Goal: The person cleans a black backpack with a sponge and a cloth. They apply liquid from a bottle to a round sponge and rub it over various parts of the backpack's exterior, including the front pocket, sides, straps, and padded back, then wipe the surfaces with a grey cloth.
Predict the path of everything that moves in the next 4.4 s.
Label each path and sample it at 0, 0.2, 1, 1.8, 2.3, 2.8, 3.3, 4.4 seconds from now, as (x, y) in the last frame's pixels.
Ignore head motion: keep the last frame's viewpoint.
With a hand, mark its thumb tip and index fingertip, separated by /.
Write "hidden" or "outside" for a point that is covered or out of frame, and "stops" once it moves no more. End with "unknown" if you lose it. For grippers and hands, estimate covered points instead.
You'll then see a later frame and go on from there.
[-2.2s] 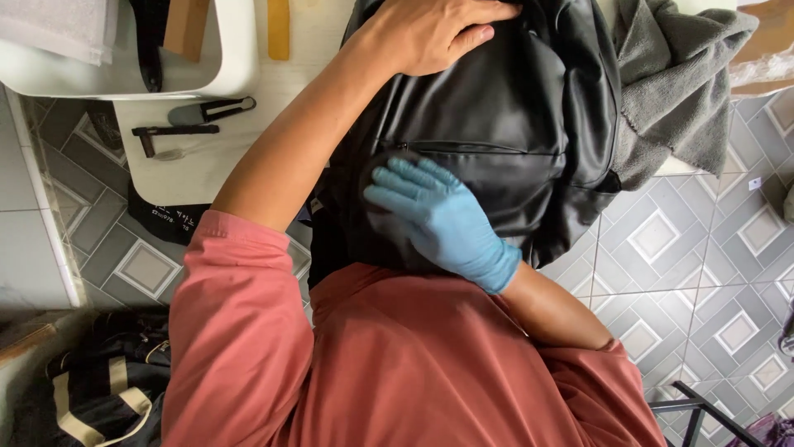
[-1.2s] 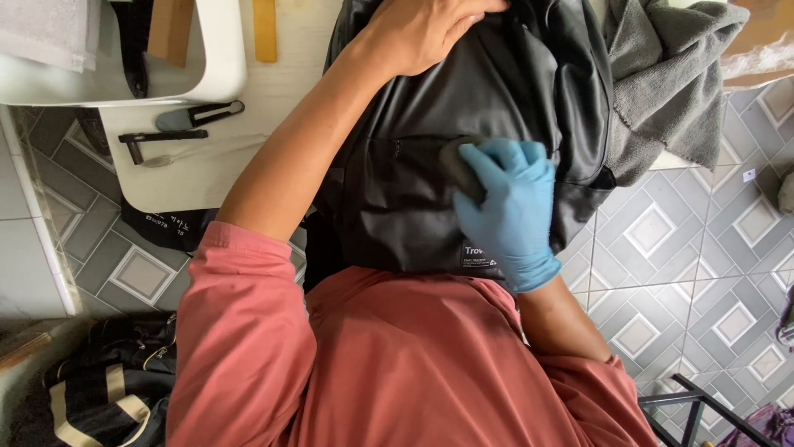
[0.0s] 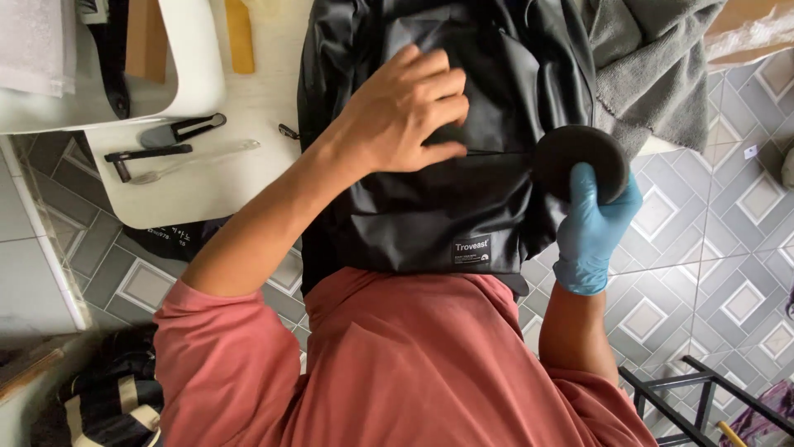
round black sponge: (579, 165) (577, 161) (404, 172) (464, 156) (401, 169) (462, 160) (576, 155) (505, 175)
left hand: (462, 146)/(444, 115) (450, 147)/(429, 140) (451, 126)/(444, 131) (452, 126)/(445, 131) (451, 126)/(445, 132) (453, 126)/(447, 135) (458, 141)/(441, 137) (472, 146)/(486, 132)
right hand: (578, 167)/(584, 147) (582, 163)/(590, 142) (430, 191)/(399, 157) (457, 160)/(450, 141) (423, 173)/(395, 150) (472, 168)/(458, 139) (560, 161)/(585, 126) (498, 182)/(499, 154)

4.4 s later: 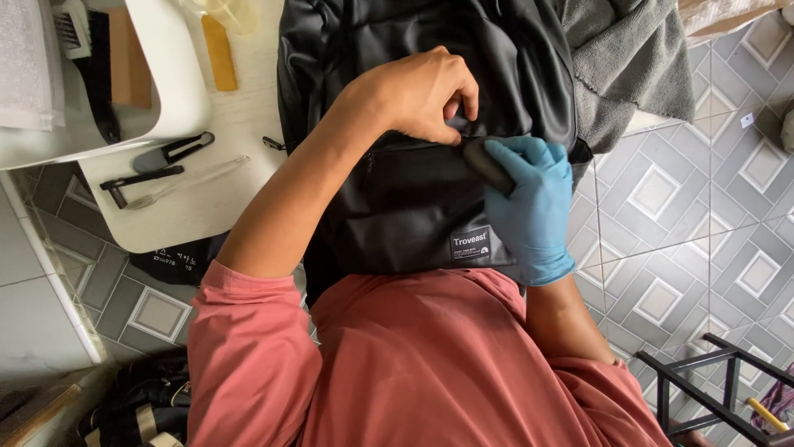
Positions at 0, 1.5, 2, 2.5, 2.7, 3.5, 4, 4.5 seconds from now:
black backpack: (428, 139) (427, 130) (426, 128) (412, 131) (412, 130) (411, 132) (418, 136) (419, 138)
round black sponge: (489, 163) (403, 175) (391, 181) (381, 190) (425, 178) (393, 181) (503, 157) (501, 157)
left hand: (454, 137)/(467, 123) (409, 212)/(416, 202) (408, 213)/(410, 206) (349, 198)/(354, 178) (329, 197)/(339, 178) (338, 194)/(352, 177) (423, 193)/(424, 166) (433, 192)/(437, 171)
right hand: (483, 170)/(480, 143) (421, 191)/(396, 164) (410, 193)/(389, 167) (405, 204)/(370, 175) (433, 191)/(412, 166) (409, 191)/(386, 167) (495, 167)/(491, 142) (492, 162)/(485, 140)

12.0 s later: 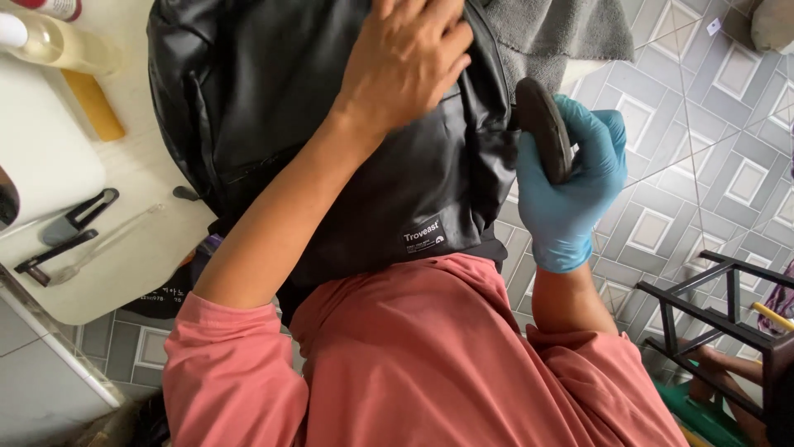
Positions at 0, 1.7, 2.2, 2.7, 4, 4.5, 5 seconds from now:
black backpack: (341, 137) hidden hidden (358, 155) (345, 161) (343, 149) (341, 139)
round black sponge: (543, 129) (413, 227) (431, 221) (398, 227) (425, 230) (393, 219) (323, 249)
right hand: (530, 135)/(552, 111) (444, 257)/(401, 250) (452, 245)/(416, 244) (418, 253)/(378, 239) (453, 239)/(411, 223) (399, 242)/(370, 250) (352, 270)/(308, 285)

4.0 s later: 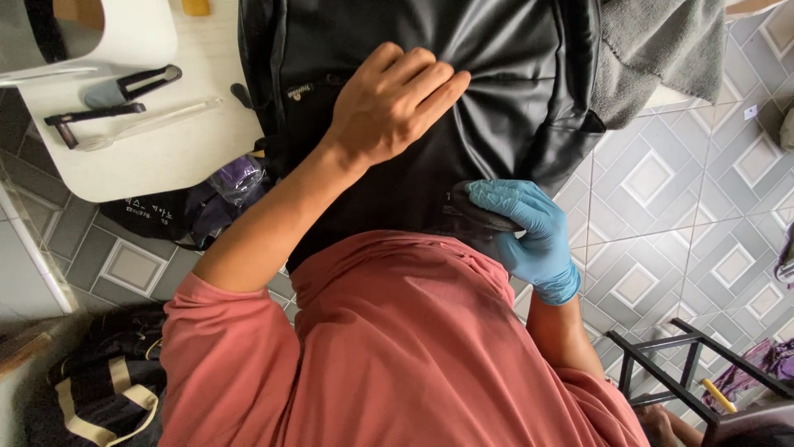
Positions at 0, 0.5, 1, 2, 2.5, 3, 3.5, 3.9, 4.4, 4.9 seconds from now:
black backpack: (434, 112) (430, 101) (427, 92) (412, 82) (410, 104) (420, 107) (341, 206) (365, 245) (386, 237) (388, 224)
round black sponge: (481, 207) (446, 190) (361, 202) (573, 33) (531, 31) (582, 98) (498, 369) (548, 422) (552, 329) (507, 306)
right hand: (505, 225)/(472, 196) (443, 215)/(415, 214) (383, 232)/(335, 234) (583, 43)/(566, 3) (537, 20)/outside (584, 105)/(578, 55) (514, 364)/(452, 360) (568, 446)/(494, 403) (579, 349)/(527, 311) (521, 300)/(492, 289)

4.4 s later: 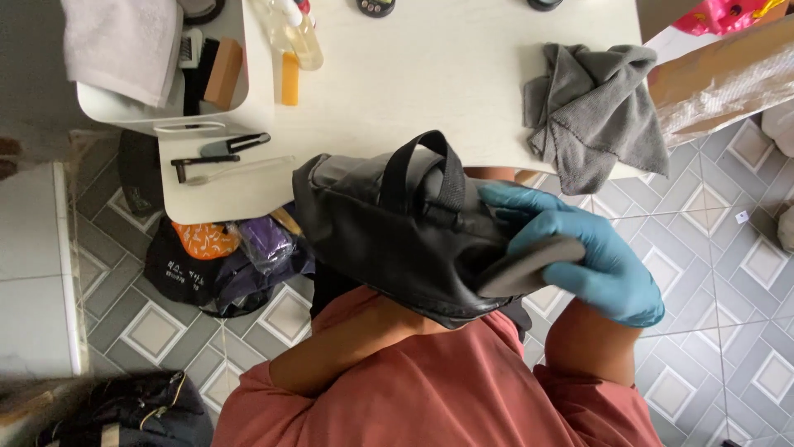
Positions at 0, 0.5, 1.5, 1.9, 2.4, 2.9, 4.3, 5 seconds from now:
black backpack: (409, 236) (412, 220) (405, 228) (377, 215) (408, 187) (468, 181) (467, 176) (488, 181)
round black sponge: (530, 267) (502, 279) (599, 287) (597, 208) (566, 167) (627, 214) (572, 207) (558, 246)
left hand: (464, 307)/(479, 281) (394, 320)/(387, 290) (384, 239)/(351, 253) (370, 239)/(373, 247) (349, 172)/(328, 124) (472, 188)/(475, 212) (438, 212)/(441, 221) (446, 181)/(441, 184)
right hand: (548, 275)/(512, 260) (512, 273)/(490, 266) (616, 304)/(600, 269) (630, 212)/(602, 192) (571, 179)/(589, 139) (635, 228)/(648, 204) (586, 210)/(557, 190) (577, 258)/(551, 231)

